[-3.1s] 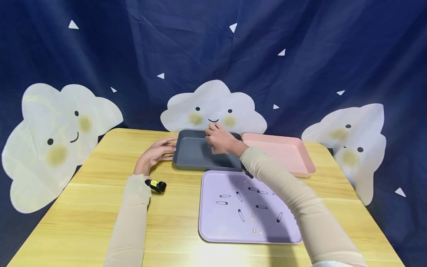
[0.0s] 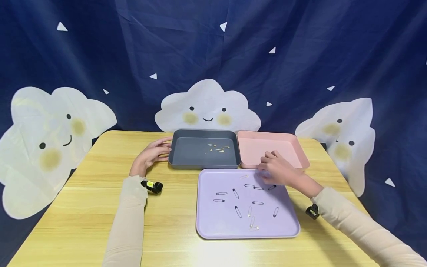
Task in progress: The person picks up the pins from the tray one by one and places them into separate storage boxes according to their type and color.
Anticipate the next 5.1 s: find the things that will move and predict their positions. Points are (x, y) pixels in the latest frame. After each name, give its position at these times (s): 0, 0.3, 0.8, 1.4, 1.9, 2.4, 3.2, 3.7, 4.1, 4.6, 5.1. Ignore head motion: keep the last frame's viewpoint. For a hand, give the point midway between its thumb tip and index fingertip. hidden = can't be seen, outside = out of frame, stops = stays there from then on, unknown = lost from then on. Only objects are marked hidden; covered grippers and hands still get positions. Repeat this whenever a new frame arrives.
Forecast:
gold safety pin: hidden hidden hidden hidden (262, 178) (261, 176) (254, 172) (244, 166) (240, 158) (234, 146) (221, 136)
right hand: (260, 175) (262, 177) (265, 182) (267, 184) (267, 183) (265, 183) (258, 175) (248, 168) (244, 160) (236, 145) (225, 137)

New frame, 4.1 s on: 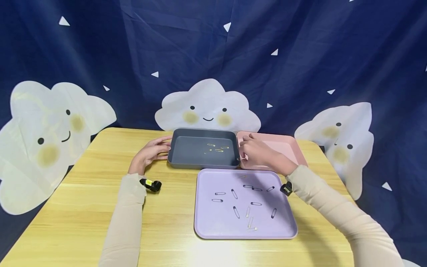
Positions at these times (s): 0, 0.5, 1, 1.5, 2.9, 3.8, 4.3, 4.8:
gold safety pin: (240, 158) (234, 146) (221, 136) (211, 136) (199, 146) (200, 149) stops
right hand: (244, 160) (237, 145) (226, 138) (213, 137) (202, 147) (198, 146) (203, 146) (215, 148)

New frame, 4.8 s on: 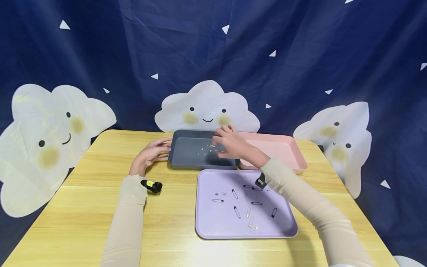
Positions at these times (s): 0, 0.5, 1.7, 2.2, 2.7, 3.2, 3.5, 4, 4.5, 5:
gold safety pin: hidden hidden hidden (243, 177) (242, 177) (242, 177) (241, 176) (237, 173) (231, 164) (227, 147)
right hand: (215, 149) (233, 158) (243, 179) (248, 183) (247, 184) (246, 185) (245, 185) (240, 177) (236, 165) (230, 146)

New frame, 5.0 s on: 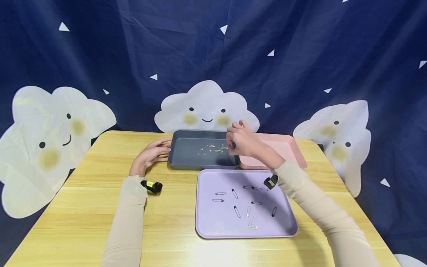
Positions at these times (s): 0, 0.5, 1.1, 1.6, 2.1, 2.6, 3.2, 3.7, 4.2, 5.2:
gold safety pin: (226, 147) (221, 134) (211, 135) (198, 141) (189, 149) (190, 155) (192, 158) stops
right hand: (230, 146) (225, 134) (215, 135) (202, 140) (191, 147) (188, 150) (188, 152) (194, 151) (209, 155) (245, 197)

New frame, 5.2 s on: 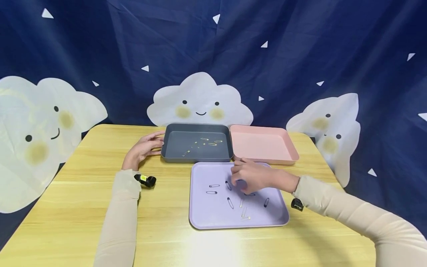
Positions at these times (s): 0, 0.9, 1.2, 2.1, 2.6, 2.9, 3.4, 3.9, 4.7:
gold safety pin: (242, 203) (239, 203) (238, 203) (236, 195) (227, 158) (220, 141) (215, 138) (214, 143) (210, 146)
right hand: (238, 190) (241, 204) (241, 202) (241, 196) (231, 160) (223, 142) (217, 140) (215, 141) (212, 145)

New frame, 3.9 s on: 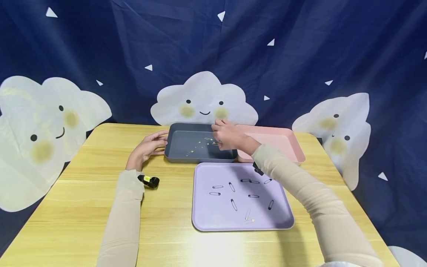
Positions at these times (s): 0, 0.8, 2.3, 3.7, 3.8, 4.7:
right hand: (219, 142) (216, 146) (224, 153) (247, 211) (246, 211) (242, 212)

